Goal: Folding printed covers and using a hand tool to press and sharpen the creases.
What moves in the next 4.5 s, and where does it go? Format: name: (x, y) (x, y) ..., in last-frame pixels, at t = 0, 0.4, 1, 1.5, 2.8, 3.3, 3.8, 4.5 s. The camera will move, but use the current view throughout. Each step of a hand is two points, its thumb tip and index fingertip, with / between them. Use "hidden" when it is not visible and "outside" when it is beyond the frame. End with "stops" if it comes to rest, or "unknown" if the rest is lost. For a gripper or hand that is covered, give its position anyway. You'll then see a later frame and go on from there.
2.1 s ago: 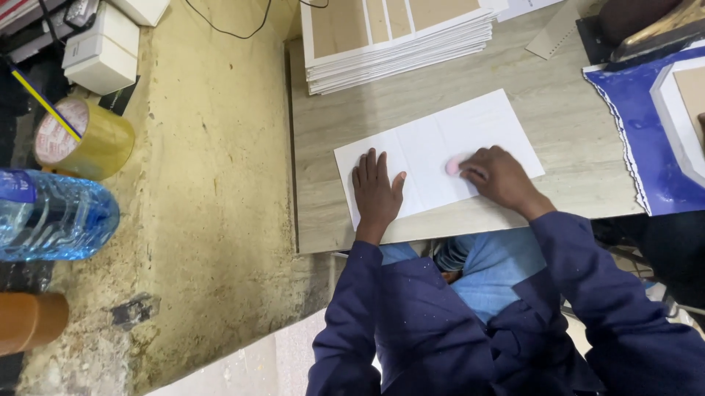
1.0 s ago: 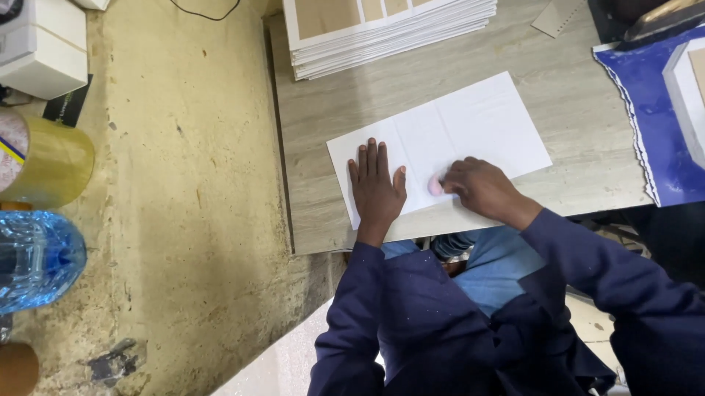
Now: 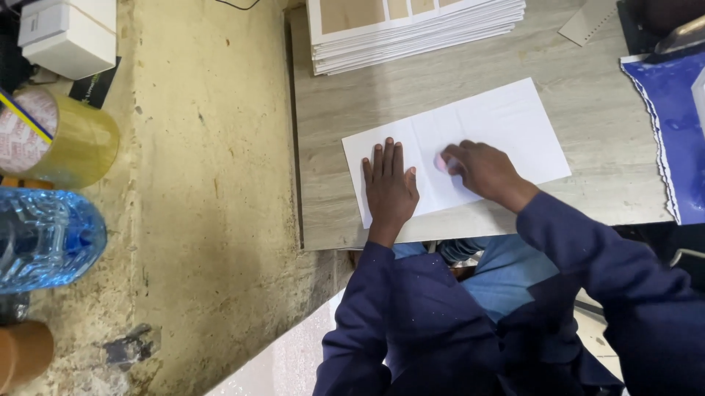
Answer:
small pink and white rubbing wad: (443, 162) (424, 122) (412, 135) (431, 202) (465, 132) (503, 107) (522, 104) (512, 109)
left hand: (414, 169)/(399, 146) (397, 167)/(388, 148) (397, 170)/(392, 149) (390, 166)/(381, 153) (393, 165)/(379, 143) stops
right hand: (457, 168)/(451, 166) (437, 129)/(433, 131) (429, 137)/(422, 141) (445, 202)/(442, 205) (480, 140)/(484, 126) (514, 107)/(521, 107) (530, 108)/(541, 109) (515, 117)/(525, 114)

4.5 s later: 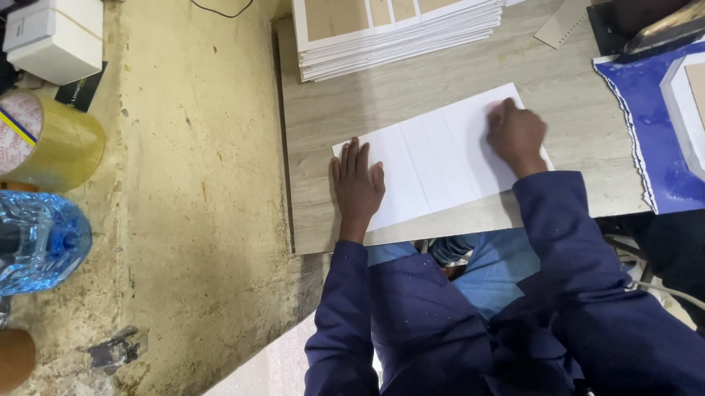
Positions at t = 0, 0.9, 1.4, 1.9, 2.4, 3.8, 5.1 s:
small pink and white rubbing wad: (492, 109) (409, 181) (500, 116) (414, 195) hidden (342, 186) (450, 114)
left hand: (381, 164)/(367, 146) (380, 166)/(364, 146) (365, 162)/(358, 144) (365, 163)/(356, 144) (470, 211)/(465, 180) (461, 213)/(447, 180) (369, 158)/(361, 139)
right hand: (495, 116)/(505, 114) (414, 195)/(412, 187) (500, 121)/(506, 124) (414, 205)/(420, 206) (463, 114)/(471, 99) (351, 191)/(353, 182) (447, 123)/(453, 125)

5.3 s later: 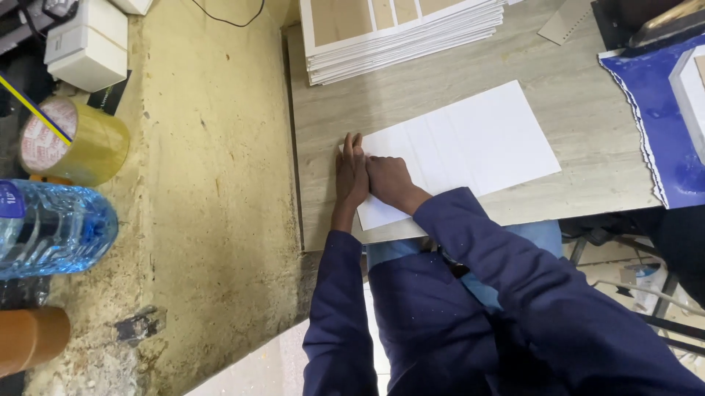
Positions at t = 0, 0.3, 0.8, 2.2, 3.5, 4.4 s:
small pink and white rubbing wad: (455, 108) (456, 105) (417, 178) (515, 153) hidden (352, 220)
left hand: (362, 147)/(354, 132) (385, 160)/(358, 138) (382, 158)/(359, 137) (385, 162)/(370, 142) (374, 161)/(364, 144) (343, 213)/(351, 204)
right hand: (371, 166)/(377, 172) (460, 111)/(467, 114) (421, 188)/(423, 190) (514, 168)/(519, 170) (477, 96)/(485, 94) (387, 199)/(389, 180)

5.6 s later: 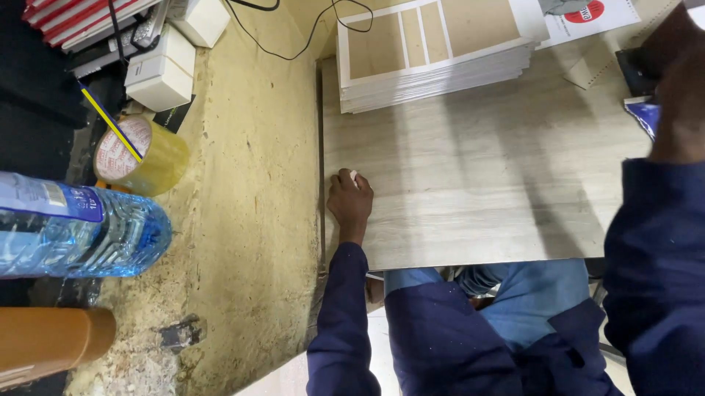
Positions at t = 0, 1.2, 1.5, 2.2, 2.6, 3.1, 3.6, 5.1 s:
small pink and white rubbing wad: (354, 177) (354, 177) (353, 178) (345, 120) (356, 108) (353, 113) (352, 111) (352, 104)
left hand: (356, 175)/(350, 175) (357, 175)/(351, 176) (356, 175)/(351, 175) (351, 122)/(325, 96) (359, 108)/(346, 77) (358, 111)/(339, 91) (358, 109)/(344, 98) (359, 101)/(332, 84)

